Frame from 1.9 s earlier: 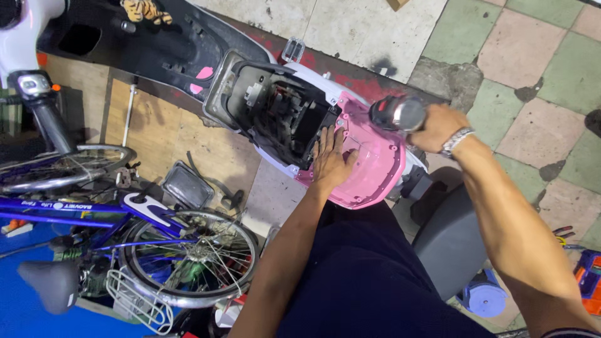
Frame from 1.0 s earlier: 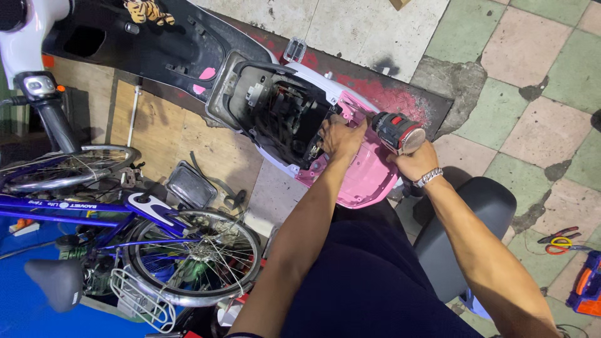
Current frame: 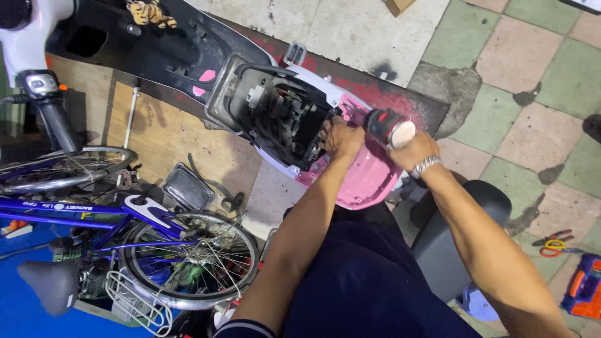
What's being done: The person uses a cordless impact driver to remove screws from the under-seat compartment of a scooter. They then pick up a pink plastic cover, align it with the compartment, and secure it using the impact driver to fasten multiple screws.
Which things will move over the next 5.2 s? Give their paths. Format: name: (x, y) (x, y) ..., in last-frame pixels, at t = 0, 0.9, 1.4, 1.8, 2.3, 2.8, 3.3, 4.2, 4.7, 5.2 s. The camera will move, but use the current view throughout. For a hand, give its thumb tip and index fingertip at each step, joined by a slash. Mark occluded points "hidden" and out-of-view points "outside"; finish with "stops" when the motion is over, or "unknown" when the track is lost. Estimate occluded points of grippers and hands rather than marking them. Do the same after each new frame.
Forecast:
red and black cordless drill: (390, 129) (244, 184) (239, 193) (283, 202) (310, 178) (326, 175) hidden hidden hidden hidden
orange and black impact driver: hidden hidden (331, 213) (331, 213) (336, 215) (330, 215) (276, 269) (261, 328) outside outside
long steel socket bit: hidden hidden hidden (362, 228) (374, 232) (374, 234) outside outside outside hidden
left hand: (366, 123)/(339, 121) (240, 217)/(240, 203) (230, 210)/(227, 212) (280, 224)/(274, 215) (308, 201)/(304, 182) (330, 196)/(326, 188) (320, 292)/(312, 291) outside outside outside
right hand: (394, 150)/(399, 140) (232, 200)/(237, 195) (237, 215)/(242, 213) (280, 231)/(281, 229) (325, 212)/(334, 227) (325, 215)/(332, 223) (253, 294)/(281, 299) outside outside outside

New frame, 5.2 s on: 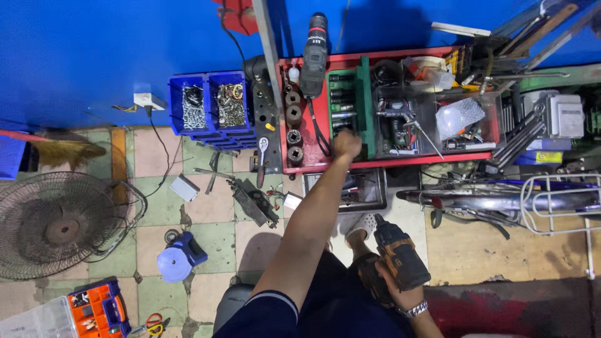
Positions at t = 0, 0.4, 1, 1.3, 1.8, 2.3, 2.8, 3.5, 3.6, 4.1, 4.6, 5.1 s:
orange and black impact driver: (401, 255) (405, 249) (414, 256) (422, 258) (426, 264) (435, 250) (453, 333) outside outside outside outside outside
dark impact socket: hidden hidden hidden hidden hidden hidden (426, 247) outside outside outside outside outside
silver deep socket: hidden hidden hidden hidden hidden hidden (434, 260) outside outside outside outside outside
left hand: (356, 132)/(354, 133) (346, 129)/(340, 133) (346, 117)/(328, 113) (355, 111)/(337, 112) (351, 103)/(326, 99) (334, 114)/(325, 114) (427, 260)/(430, 253) outside outside outside outside outside
right hand: (378, 264)/(383, 252) (383, 259)/(389, 247) (394, 264)/(396, 254) (401, 265)/(404, 254) (408, 270)/(411, 259) (416, 260)/(422, 248) (421, 329)/(428, 318) outside outside outside outside outside

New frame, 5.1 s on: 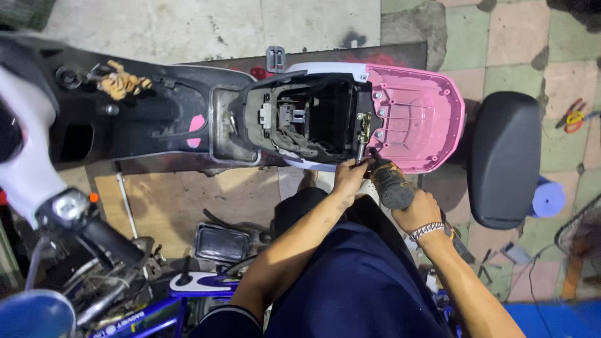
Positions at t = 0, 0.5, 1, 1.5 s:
orange and black impact driver: (391, 183) (373, 173) (382, 168) (388, 166)
silver deep socket: (361, 153) (343, 142) (373, 143) (373, 145)
left hand: (371, 160)/(374, 160) (356, 144)/(353, 149) (395, 150)/(380, 144) (392, 151)/(378, 146)
right hand: (397, 206)/(403, 194) (396, 184)/(401, 173) (386, 187)/(400, 178) (393, 187)/(407, 172)

